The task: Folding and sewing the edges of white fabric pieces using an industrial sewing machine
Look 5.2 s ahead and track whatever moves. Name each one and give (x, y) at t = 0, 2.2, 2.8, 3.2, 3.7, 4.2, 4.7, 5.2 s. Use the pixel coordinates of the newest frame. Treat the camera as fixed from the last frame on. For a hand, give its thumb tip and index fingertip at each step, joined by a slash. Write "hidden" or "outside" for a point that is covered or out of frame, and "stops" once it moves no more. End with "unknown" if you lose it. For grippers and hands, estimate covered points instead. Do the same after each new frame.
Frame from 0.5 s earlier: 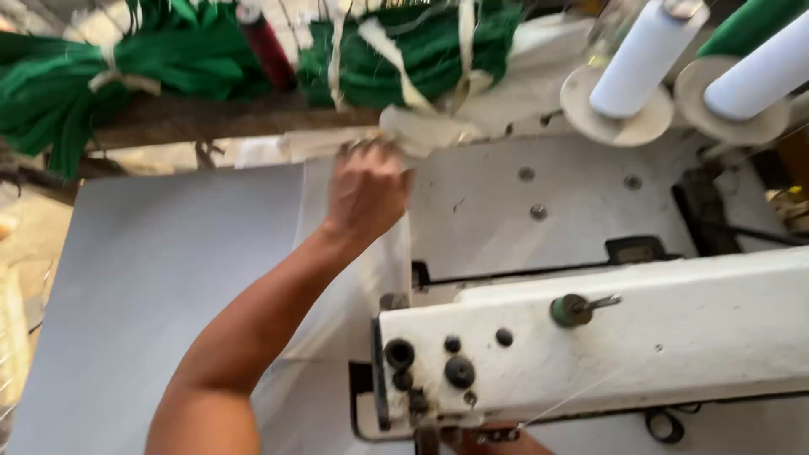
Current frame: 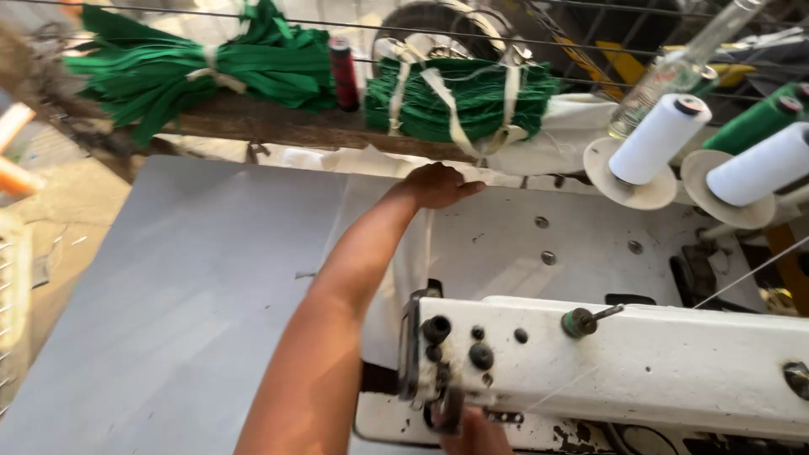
white fabric piece with stitched edge: (386, 268) (362, 262) stops
rectangular white fabric piece: hidden outside (266, 381) (207, 404) (228, 400) (244, 419) (239, 415) (244, 410)
left hand: (482, 184)/(461, 186) outside outside/(292, 426) (194, 384)/(139, 348) (253, 401)/(221, 373) outside outside outside
right hand: (452, 446)/(454, 445) (671, 372)/(667, 356) outside outside outside outside outside outside

